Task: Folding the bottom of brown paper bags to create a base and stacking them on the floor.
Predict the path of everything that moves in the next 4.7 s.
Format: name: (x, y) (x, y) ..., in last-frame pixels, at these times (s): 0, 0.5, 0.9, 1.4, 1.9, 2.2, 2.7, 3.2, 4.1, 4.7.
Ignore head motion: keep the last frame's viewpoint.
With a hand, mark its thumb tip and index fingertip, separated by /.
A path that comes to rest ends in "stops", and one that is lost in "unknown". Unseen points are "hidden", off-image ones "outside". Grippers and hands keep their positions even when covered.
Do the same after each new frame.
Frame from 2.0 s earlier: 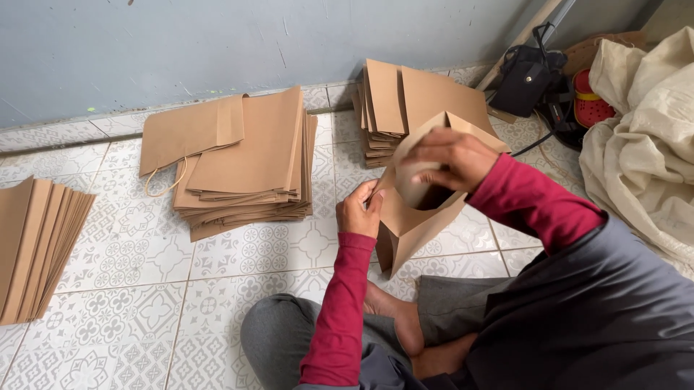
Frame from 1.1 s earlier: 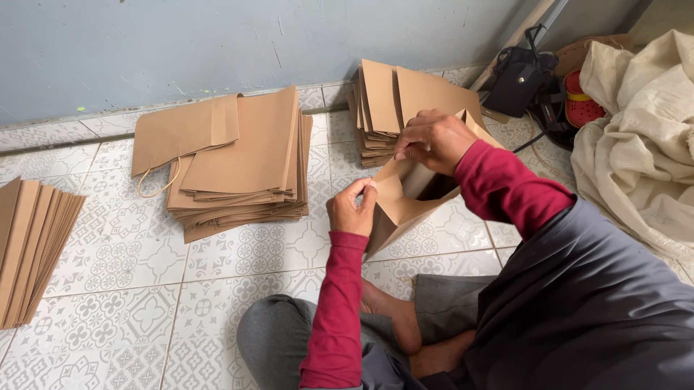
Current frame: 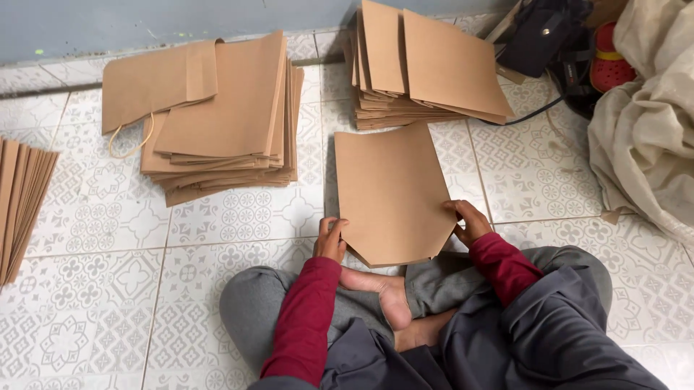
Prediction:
left hand: (342, 241)/(348, 221) (339, 239)/(347, 224) (340, 239)/(345, 231) (339, 237)/(345, 230) (337, 239)/(345, 232) (337, 240)/(342, 231) (346, 242)/(351, 240) (344, 232)/(341, 218) (346, 227)/(318, 193) (349, 241)/(357, 220)
right hand: (447, 222)/(440, 202) (441, 229)/(433, 215) (441, 229)/(432, 219) (442, 228)/(432, 220) (446, 230)/(434, 220) (446, 225)/(431, 219) (443, 229)/(436, 232) (435, 227)/(442, 225) (448, 226)/(454, 217) (442, 232)/(429, 210)

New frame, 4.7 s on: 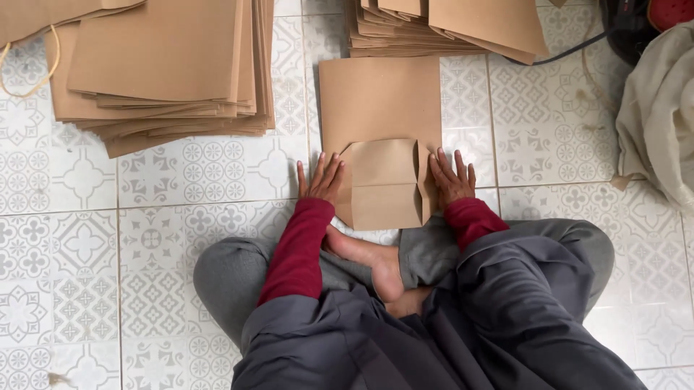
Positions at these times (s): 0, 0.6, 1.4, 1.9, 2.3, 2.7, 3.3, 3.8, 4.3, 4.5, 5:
brown paper bag: (381, 139) (380, 138) (382, 124) (387, 136) (386, 140) (382, 140) (370, 130) (368, 138) (368, 141) (374, 145) (377, 145)
left hand: (333, 187)/(342, 164) (349, 184)/(339, 159) (382, 175)/(351, 148) (349, 173)/(343, 152) (349, 172)/(348, 177) (350, 178)/(351, 183) (372, 196)/(367, 171) (349, 194)/(342, 175) (344, 192)/(330, 179) (349, 186)/(332, 177) (358, 195)/(337, 176)
right hand: (439, 181)/(428, 156) (430, 182)/(428, 153) (388, 177)/(422, 142) (435, 168)/(426, 134) (438, 167)/(412, 162) (431, 177)/(409, 172) (377, 197)/(372, 172) (414, 186)/(410, 165) (413, 185)/(421, 163) (411, 188)/(412, 173) (436, 226)/(419, 200)

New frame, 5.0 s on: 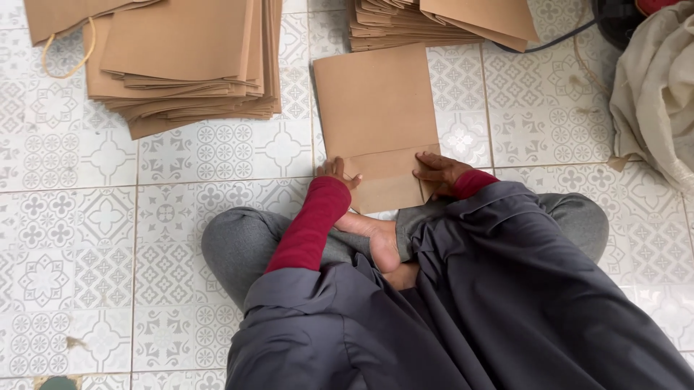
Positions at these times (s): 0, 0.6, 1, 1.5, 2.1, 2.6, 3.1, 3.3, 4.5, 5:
brown paper bag: (376, 125) (384, 113) (383, 114) (382, 113) stops
left hand: (359, 174)/(340, 158) (353, 186)/(354, 186) (354, 184)/(353, 165) (381, 183)/(360, 160) (359, 187)/(361, 163) (339, 187)/(358, 165) (330, 207)/(356, 166) (327, 207)/(357, 166) (374, 188)/(369, 164) (362, 183)/(355, 160)
right hand: (435, 202)/(418, 176) (424, 173)/(433, 170) (425, 172)/(426, 154) (389, 180)/(416, 152) (401, 181)/(415, 152) (424, 176)/(420, 157) (443, 170)/(428, 155) (442, 169)/(427, 154) (424, 174)/(418, 154) (431, 170)/(429, 144)

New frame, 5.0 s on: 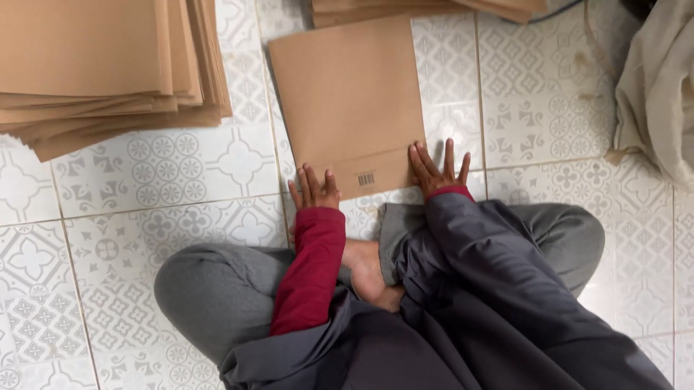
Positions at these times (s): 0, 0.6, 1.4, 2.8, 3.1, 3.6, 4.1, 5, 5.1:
brown paper bag: (349, 108) (350, 112) (376, 107) outside outside outside outside outside outside
left hand: (337, 190)/(327, 166) (325, 177)/(292, 155) (364, 217)/(356, 213) (394, 95)/(336, 30) outside outside outside outside outside
right hand: (414, 176)/(411, 147) (409, 168)/(410, 136) (411, 164)/(416, 126) (572, 64)/(669, 14) outside outside outside outside outside

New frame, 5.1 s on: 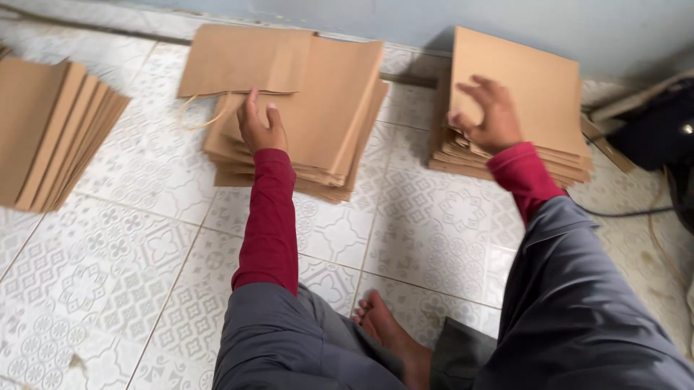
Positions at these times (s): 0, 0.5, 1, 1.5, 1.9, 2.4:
brown paper bag: (317, 106) (313, 108) (303, 113) (358, 78) (474, 154) (489, 205)
left hand: (272, 109)/(259, 88) (294, 157)/(288, 141) (286, 153)/(279, 142) (375, 88)/(340, 38) (608, 266)/(607, 188) (533, 317)/(538, 269)
right hand: (453, 116)/(458, 87) (328, 144)/(306, 129) (332, 146)/(317, 144) (427, 76)/(410, 48) (586, 258)/(601, 229) (547, 307)/(568, 289)

